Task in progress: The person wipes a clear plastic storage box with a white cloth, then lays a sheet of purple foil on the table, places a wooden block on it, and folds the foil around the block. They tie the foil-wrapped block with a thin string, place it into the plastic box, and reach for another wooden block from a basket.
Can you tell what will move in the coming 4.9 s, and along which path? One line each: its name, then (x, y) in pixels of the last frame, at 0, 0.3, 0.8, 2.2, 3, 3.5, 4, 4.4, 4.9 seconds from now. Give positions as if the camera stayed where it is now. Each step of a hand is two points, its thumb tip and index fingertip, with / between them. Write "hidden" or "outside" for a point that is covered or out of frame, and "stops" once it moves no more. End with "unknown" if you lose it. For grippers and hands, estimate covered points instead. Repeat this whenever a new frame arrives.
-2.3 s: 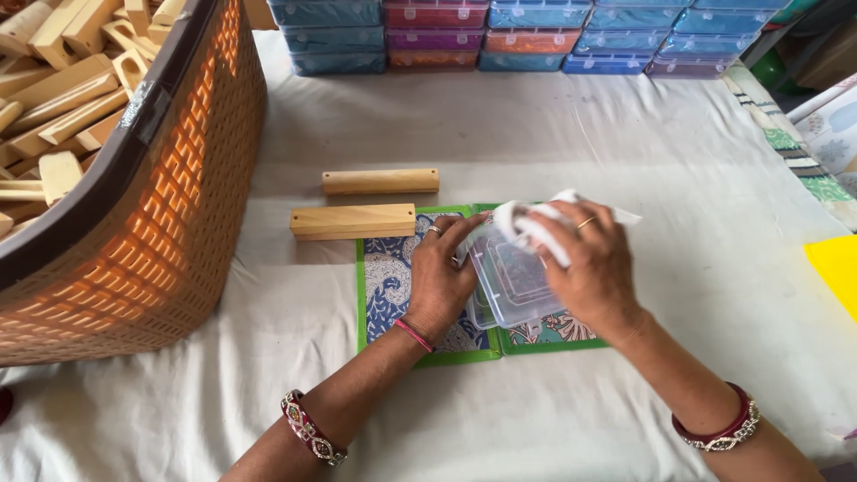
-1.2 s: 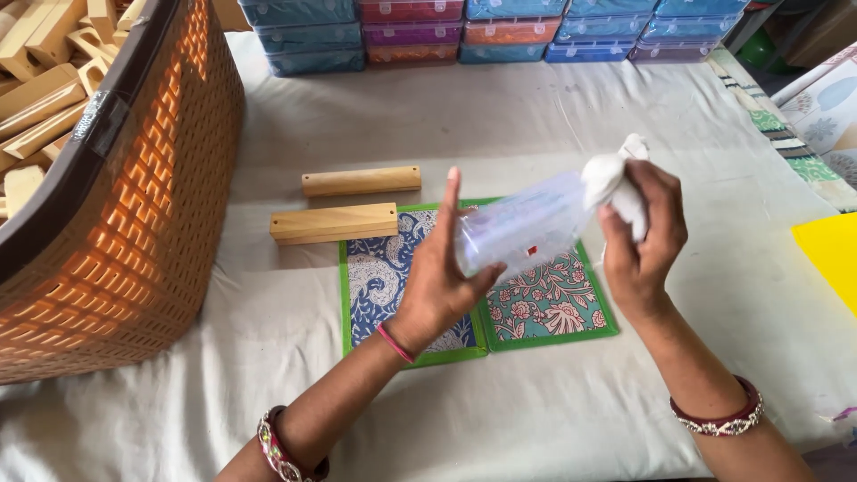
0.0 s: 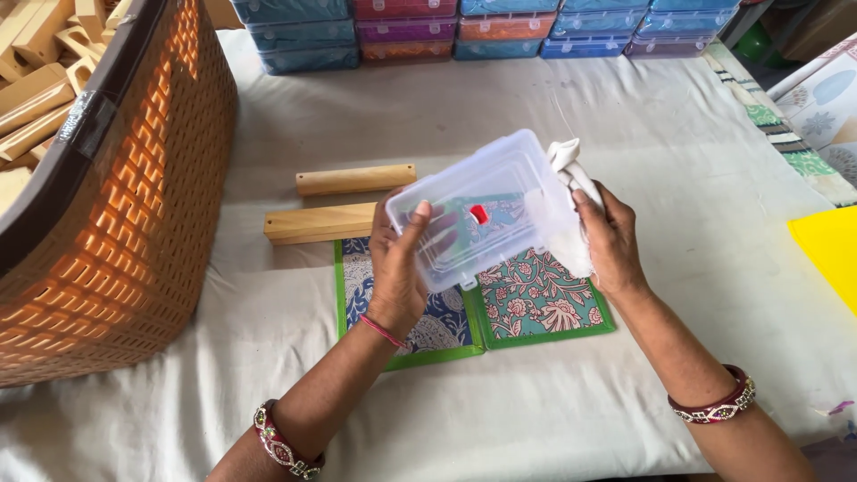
clear plastic storage box: (478, 212) (514, 241) (499, 233) (470, 203) (462, 196) (488, 207) (505, 243) (513, 268) (499, 224)
white cloth: (569, 201) (601, 181) (576, 206) (531, 243) (486, 284) (584, 201) (606, 185) (581, 188) (525, 293)
left hand: (437, 213)/(417, 188) (455, 229)/(432, 223) (463, 230)/(464, 230) (433, 216)/(440, 211) (433, 226)/(459, 220) (430, 214)/(447, 216) (450, 228)/(466, 229) (469, 241)/(486, 248) (454, 233)/(476, 240)
right hand: (583, 194)/(569, 191) (605, 186)/(590, 181) (593, 201)/(595, 169) (565, 248)/(556, 218) (495, 297)/(469, 286) (581, 219)/(580, 190) (616, 195)/(612, 166) (603, 192)/(566, 180) (540, 228)/(509, 221)

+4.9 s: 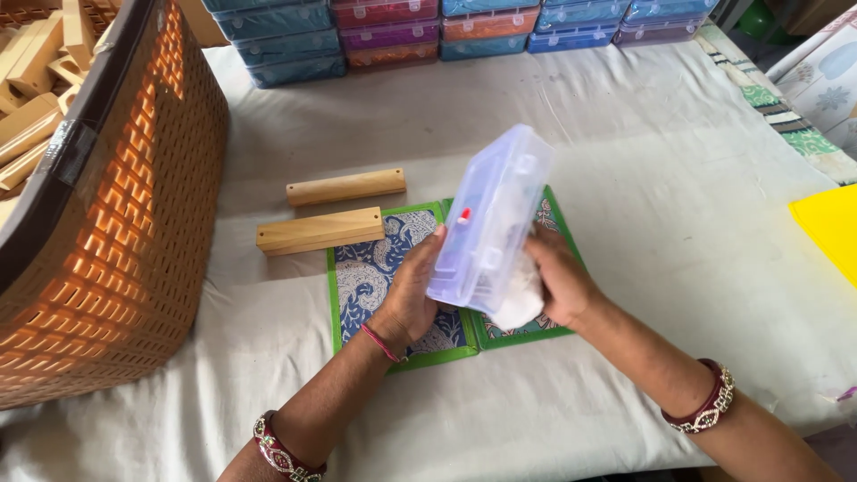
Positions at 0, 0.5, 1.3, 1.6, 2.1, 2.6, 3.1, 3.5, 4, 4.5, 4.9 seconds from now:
clear plastic storage box: (489, 221) (471, 213) (462, 211) (461, 213) (476, 225) (470, 214) (490, 246) (499, 279) (501, 280) (504, 256) (499, 255)
white cloth: (517, 288) (517, 218) (481, 260) (530, 209) (538, 201) (493, 277) (612, 248) (640, 193) stops
left hand: (443, 232)/(468, 238) (431, 228)/(460, 240) (453, 243)/(485, 259) (437, 234)/(474, 254) (453, 242)/(487, 268) (430, 233)/(466, 253) (435, 233)/(438, 237) (460, 248)/(448, 242) (493, 324)/(453, 242) (493, 348)/(437, 225) (481, 335)/(425, 218)
right hand: (529, 222)/(500, 216) (531, 230)/(526, 194) (510, 274)/(486, 251) (546, 241)/(510, 240) (542, 234)/(525, 206) (497, 276)/(490, 260) (601, 248)/(586, 232) (578, 238)/(575, 183) (546, 324)/(505, 220) (549, 291)/(535, 223) (536, 288)/(537, 221)

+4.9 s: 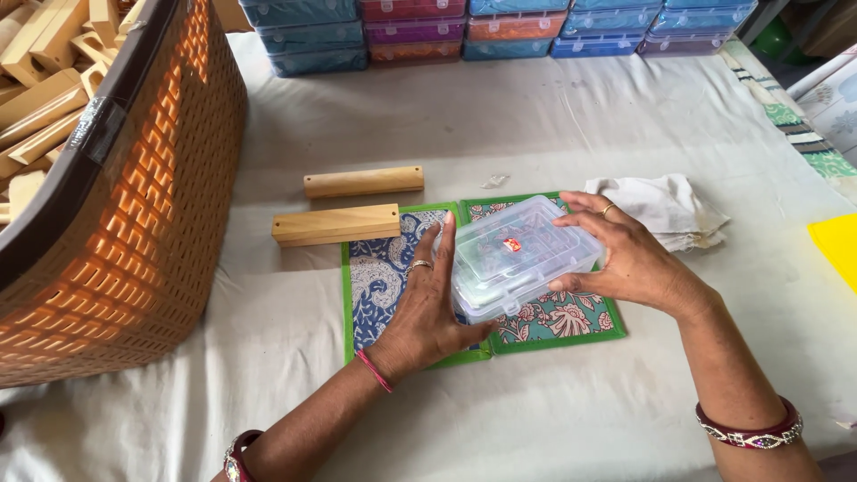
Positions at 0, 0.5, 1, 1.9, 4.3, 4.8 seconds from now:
clear plastic storage box: (520, 257) (513, 251) (515, 199) (544, 85) hidden hidden
left hand: (496, 336)/(448, 216) (468, 324)/(435, 199) (469, 310)/(426, 196) (468, 291)/(449, 212) outside outside
right hand: (555, 293)/(559, 226) (544, 244)/(569, 168) (553, 179)/(548, 171) (576, 78)/(600, 52) unknown

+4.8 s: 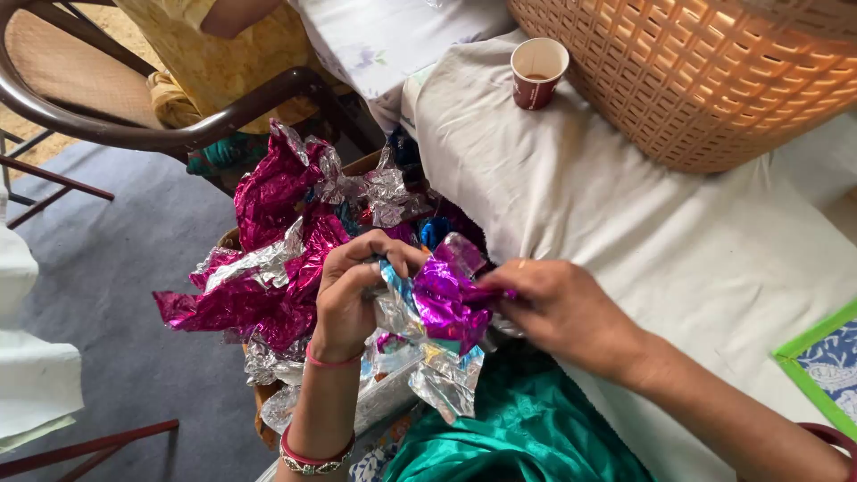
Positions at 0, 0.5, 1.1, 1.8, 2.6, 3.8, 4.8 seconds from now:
purple and silver foil sheet: (453, 295) (648, 224) (782, 288) outside outside outside outside
blue and silver foil scrap: (426, 345) (399, 237) (437, 227) (437, 227) (437, 227) hidden hidden
left hand: (377, 264)/(396, 263) (358, 217)/(363, 211) (763, 302)/(738, 288) outside outside outside outside
right hand: (501, 310)/(479, 256) (660, 228)/(635, 218) (792, 334)/(753, 313) outside outside outside outside

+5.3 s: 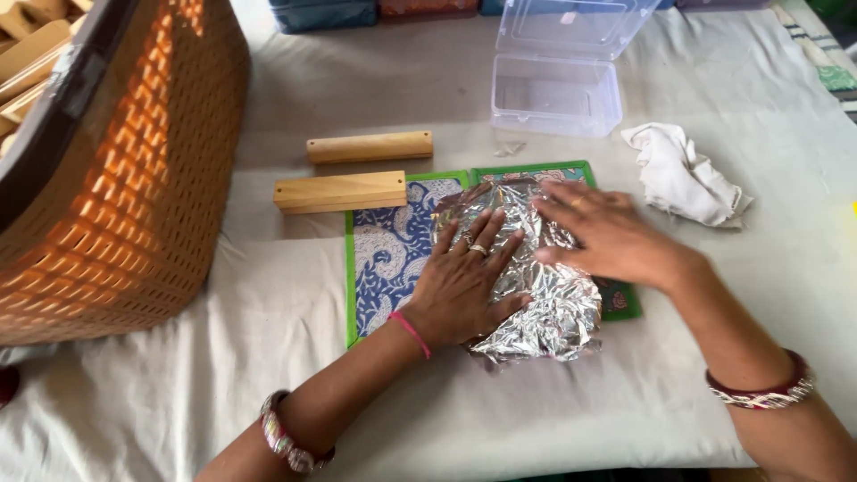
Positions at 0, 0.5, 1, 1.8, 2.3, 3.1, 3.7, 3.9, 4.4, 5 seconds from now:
purple and silver foil sheet: (525, 274) (517, 259) (512, 247) (528, 272) (520, 274) (535, 264) (521, 275) (521, 274) (517, 275) (526, 277)
left hand: (530, 288)/(518, 226) (525, 293)/(515, 232) (491, 301)/(490, 286) (496, 352)/(464, 345) (492, 367)/(456, 249) (523, 253)/(493, 190) (502, 238)/(485, 187) (499, 236)/(487, 187) (505, 247)/(483, 188) (531, 267)/(516, 211)
right hand: (541, 261)/(532, 196) (572, 345)/(554, 310) (557, 300)/(560, 286) (611, 309)/(581, 279) (481, 282)/(488, 205) (542, 286)/(569, 202) (504, 380)/(482, 340) (524, 449)/(483, 400) (498, 267)/(500, 208) (527, 272)/(546, 191)

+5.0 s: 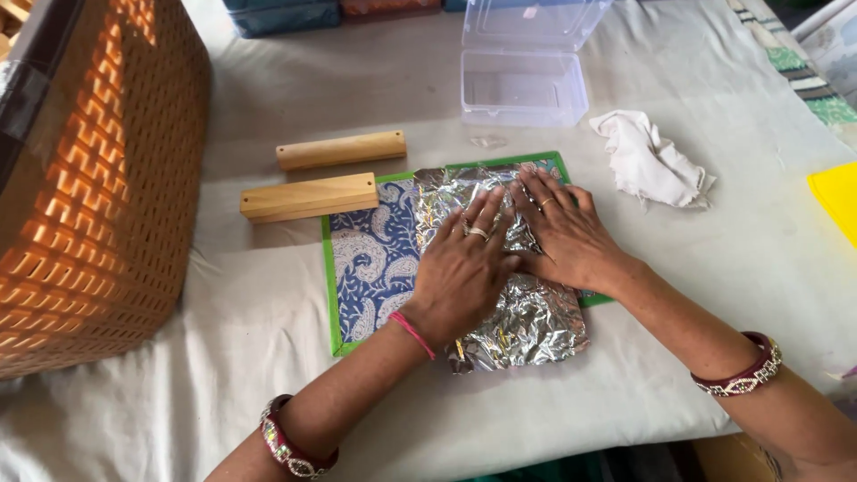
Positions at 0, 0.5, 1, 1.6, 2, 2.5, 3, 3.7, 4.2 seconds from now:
wooden block: (309, 198) (309, 198) (309, 198) (304, 192) (324, 187) (496, 174) (488, 182) (489, 194) (495, 200)
left hand: (511, 257)/(492, 203) (532, 290)/(509, 218) (531, 286)/(507, 213) (524, 286)/(494, 218) (526, 290)/(501, 223) (531, 281)/(509, 210) (533, 284)/(509, 214) (398, 171)/(397, 153) (427, 177)/(415, 157)
right hand: (506, 263)/(519, 182) (570, 289)/(577, 222) (583, 365)/(570, 340) (330, 201)/(312, 168) (341, 204)/(322, 165) (515, 198)/(499, 151) (508, 204)/(491, 161) (509, 214)/(492, 171) (537, 164)/(530, 140)

